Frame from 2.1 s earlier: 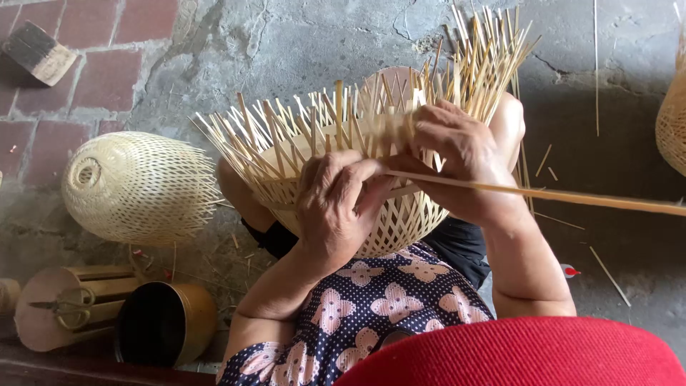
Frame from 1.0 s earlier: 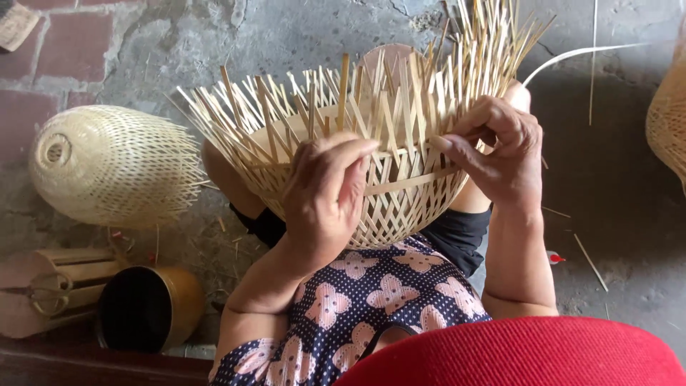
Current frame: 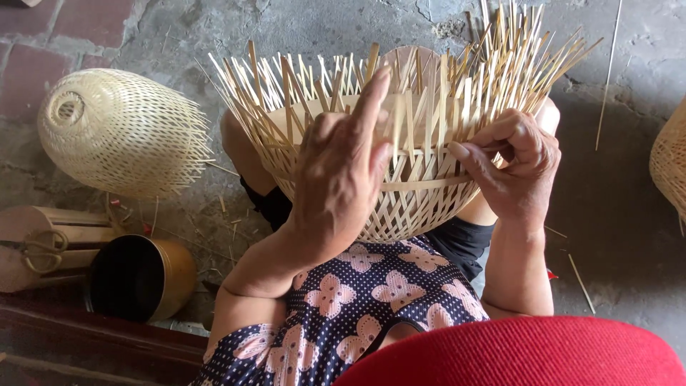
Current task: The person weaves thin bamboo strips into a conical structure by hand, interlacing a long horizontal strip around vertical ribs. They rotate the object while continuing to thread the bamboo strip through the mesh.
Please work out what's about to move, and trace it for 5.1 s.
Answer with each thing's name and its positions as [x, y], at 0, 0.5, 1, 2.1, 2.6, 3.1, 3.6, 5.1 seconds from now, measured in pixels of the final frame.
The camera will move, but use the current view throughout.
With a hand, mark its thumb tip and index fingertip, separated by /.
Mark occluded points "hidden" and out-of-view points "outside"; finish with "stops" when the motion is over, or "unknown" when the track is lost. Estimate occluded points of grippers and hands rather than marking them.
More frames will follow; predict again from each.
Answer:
unfinished woven bamboo basket: [383, 161] [384, 159] [381, 158] [377, 157] [384, 150] [366, 161] [371, 159] [370, 169]
long thin bamboo strip: [456, 148] [454, 147] [452, 148] [534, 109] [562, 139] [543, 138] [547, 162] [536, 215]
left hand: [387, 135]/[375, 86] [396, 135]/[388, 126] [417, 123]/[412, 97] [425, 129]/[417, 92] [425, 190]/[413, 142] [264, 152]/[233, 115] [253, 138]/[242, 121] [396, 183]/[383, 176]
right hand: [452, 145]/[477, 152] [453, 143]/[475, 149] [447, 145]/[471, 148] [437, 146]/[466, 147] [510, 173]/[535, 158] [485, 167]/[508, 92] [465, 181]/[518, 104] [409, 171]/[423, 154]

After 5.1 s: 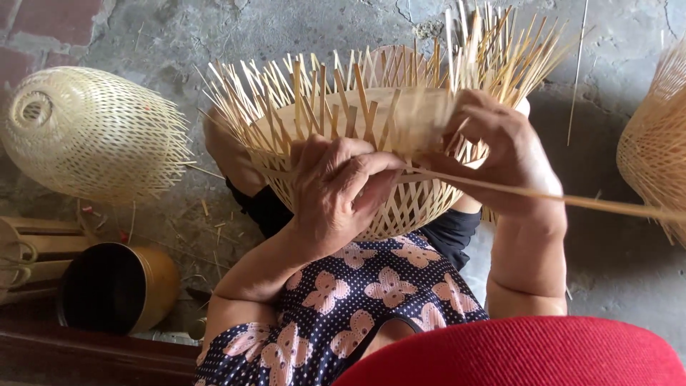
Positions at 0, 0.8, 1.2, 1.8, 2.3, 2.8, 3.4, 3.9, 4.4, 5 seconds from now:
long thin bamboo strip: [541, 195] [539, 212] [542, 254] [540, 207] [531, 233] [537, 126] [528, 93] [453, 139] [454, 135] [451, 130]
left hand: [400, 170]/[390, 161] [396, 165]/[381, 162] [406, 176]/[386, 171] [407, 177]/[385, 168] [400, 171]/[380, 162] [383, 160]/[381, 152] [392, 148]/[373, 140] [343, 159]/[336, 160] [374, 184]/[364, 195] [360, 199]/[348, 208]
right hand: [414, 157]/[429, 139] [397, 161]/[412, 139] [392, 165]/[415, 141] [389, 159]/[414, 132] [389, 170]/[408, 147] [449, 161]/[473, 139] [443, 135]/[465, 133] [451, 130]/[473, 136] [451, 128]/[474, 131] [450, 121]/[470, 124]

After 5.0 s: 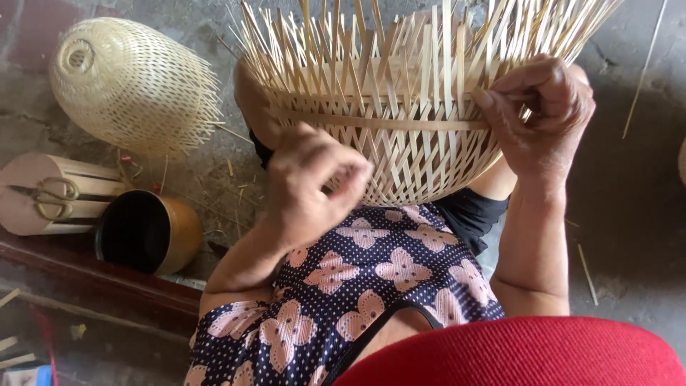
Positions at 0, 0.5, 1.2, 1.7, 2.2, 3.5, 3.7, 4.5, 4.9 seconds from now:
left hand: [367, 164]/[353, 171] [371, 170]/[354, 180] [391, 80]/[388, 61] [403, 80]/[393, 86] [417, 85]/[400, 87] [430, 67]/[433, 68] [438, 66]/[434, 63] [458, 82]/[474, 17] [460, 65]/[472, 17]
right hand: [480, 86]/[504, 91] [482, 92]/[507, 95] [479, 99]/[502, 100] [475, 94]/[500, 102] [471, 94]/[499, 103] [470, 95]/[498, 99] [468, 96]/[496, 98] [470, 99]/[496, 102] [476, 92]/[498, 95]

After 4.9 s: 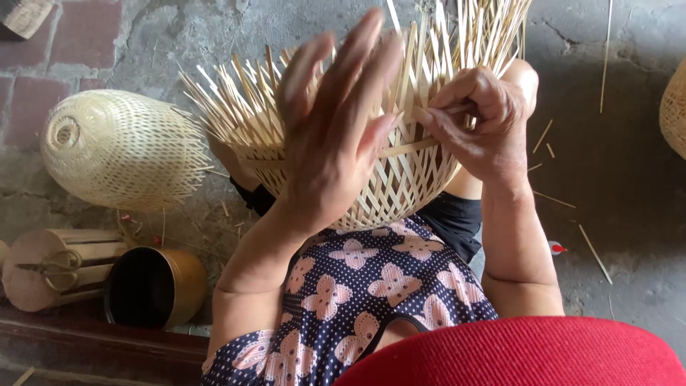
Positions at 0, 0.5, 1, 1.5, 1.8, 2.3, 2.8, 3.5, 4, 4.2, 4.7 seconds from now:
unfinished woven bamboo basket: [352, 137] [357, 146] [345, 154] [360, 139] [349, 152] [353, 159] [350, 162] [340, 164] stops
long thin bamboo strip: [420, 114] [546, 98] [532, 113] [495, 77] [501, 107] [507, 142] [511, 136] [501, 151] stops
left hand: [393, 95]/[380, 60] [399, 179]/[384, 127] [219, 163]/[188, 135] [231, 141]/[200, 126] [261, 171]/[242, 162] [358, 159]/[338, 148] [351, 156]/[336, 147] [352, 155]/[336, 148] stops
right hand: [422, 112]/[441, 111] [521, 106]/[529, 93] [505, 118]/[498, 77] [509, 85]/[513, 41] [511, 141]/[538, 102] [409, 129]/[397, 106] [379, 121]/[392, 108] [362, 124]/[367, 72] [363, 123]/[368, 68] [361, 122]/[369, 85] [367, 135]/[374, 107]

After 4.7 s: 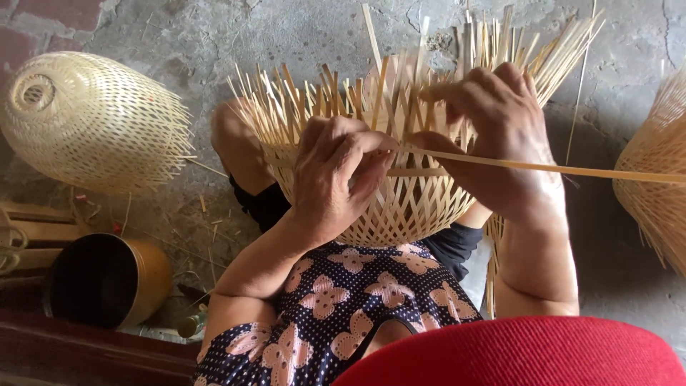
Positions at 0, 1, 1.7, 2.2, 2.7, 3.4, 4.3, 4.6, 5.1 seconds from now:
long thin bamboo strip: [541, 167] [540, 178] [535, 124] [582, 97] [456, 128] stops
left hand: [390, 152]/[378, 145] [390, 154]/[373, 145] [389, 139]/[377, 133] [388, 136]/[377, 129] [400, 115]/[381, 124] [373, 190]/[359, 190] [357, 151]/[349, 149] [383, 105]/[368, 92] [402, 106]/[384, 77]
right hand: [414, 138]/[428, 113] [404, 149]/[425, 125] [404, 154]/[423, 138] [458, 121]/[479, 118] [447, 121]/[466, 130] [453, 125]/[469, 127] [453, 124]/[473, 133] [459, 128]/[476, 129] [451, 124]/[474, 127]

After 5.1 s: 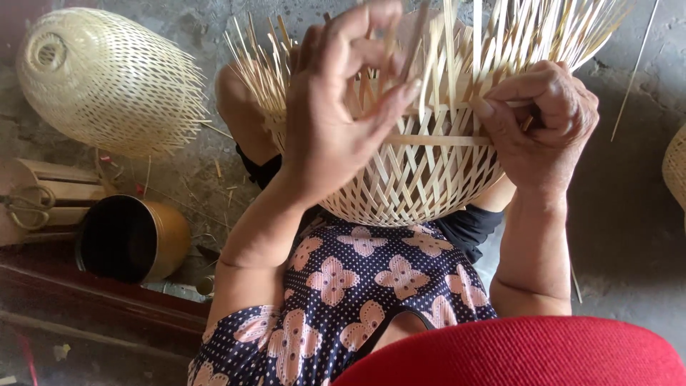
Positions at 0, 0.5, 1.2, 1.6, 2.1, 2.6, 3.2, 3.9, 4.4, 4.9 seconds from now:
unfinished woven bamboo basket: [394, 131] [395, 134] [396, 137] [405, 136] [409, 141] [410, 142] [405, 143] [403, 144] stops
long thin bamboo strip: [482, 105] [475, 110] [578, 71] [611, 103] [622, 133] [610, 144] [584, 192] [582, 205] [596, 170] [591, 185]
left hand: [412, 78]/[389, 44] [430, 85]/[417, 44] [428, 97]/[407, 44] [436, 132]/[450, 96] [440, 128]/[443, 114] [446, 127]/[445, 116] [447, 131]/[443, 118] [446, 133]/[440, 119] [448, 132]/[436, 129] [448, 121]/[439, 111]
right hand: [474, 99]/[500, 102] [466, 106]/[490, 109] [460, 104]/[480, 111] [548, 120]/[549, 123] [471, 117]/[496, 89] [469, 110]/[487, 81] [447, 122]/[479, 94] [441, 111]/[465, 71] [440, 140]/[460, 113] [472, 126]/[486, 117]

